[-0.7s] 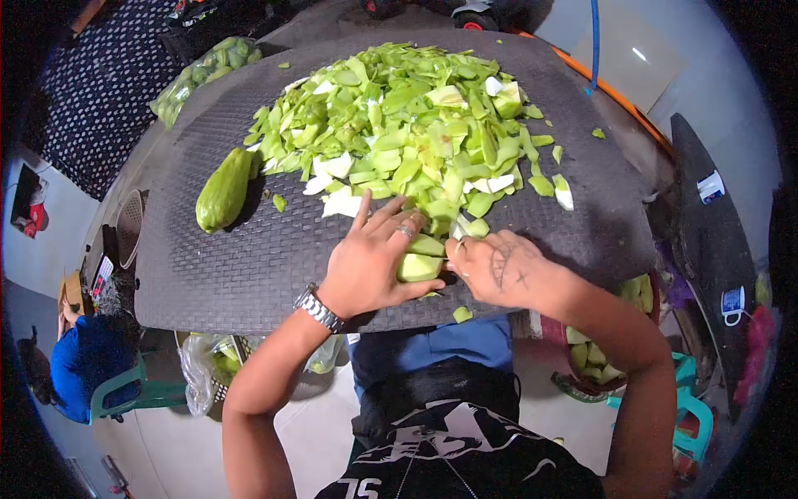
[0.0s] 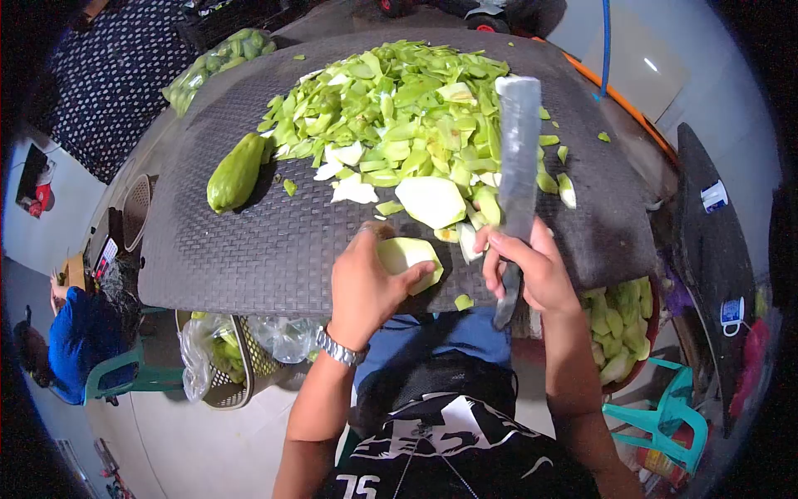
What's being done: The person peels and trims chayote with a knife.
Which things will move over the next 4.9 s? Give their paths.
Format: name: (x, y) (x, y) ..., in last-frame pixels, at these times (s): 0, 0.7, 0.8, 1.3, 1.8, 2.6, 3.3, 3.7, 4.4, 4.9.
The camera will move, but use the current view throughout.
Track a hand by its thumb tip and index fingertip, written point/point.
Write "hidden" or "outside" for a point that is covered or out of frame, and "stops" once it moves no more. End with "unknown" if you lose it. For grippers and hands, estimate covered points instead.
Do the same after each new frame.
large steel knife: (517, 187) (423, 277) (421, 279) (434, 209) (523, 231) (473, 177) (468, 235) (481, 252) (468, 257) (446, 264)
peeled chayote half: (410, 262) (434, 247) (444, 250) (460, 289) (438, 334) (445, 324) (404, 210) (426, 205) (432, 219) (380, 201)
left hand: (429, 266)/(386, 232) (441, 290)/(431, 253) (444, 290)/(433, 250) (475, 301)/(466, 290) (464, 328)/(454, 325) (457, 342)/(451, 310) (360, 174)/(409, 156) (392, 165)/(427, 158) (398, 175)/(443, 179) (337, 176)/(373, 165)
right hand: (496, 235)/(483, 223) (445, 314)/(476, 218) (445, 319)/(474, 222) (470, 244)/(473, 224) (511, 228)/(515, 233) (509, 179)/(517, 196) (490, 285)/(494, 225) (498, 299)/(501, 243) (487, 307)/(486, 252) (479, 319)/(472, 269)

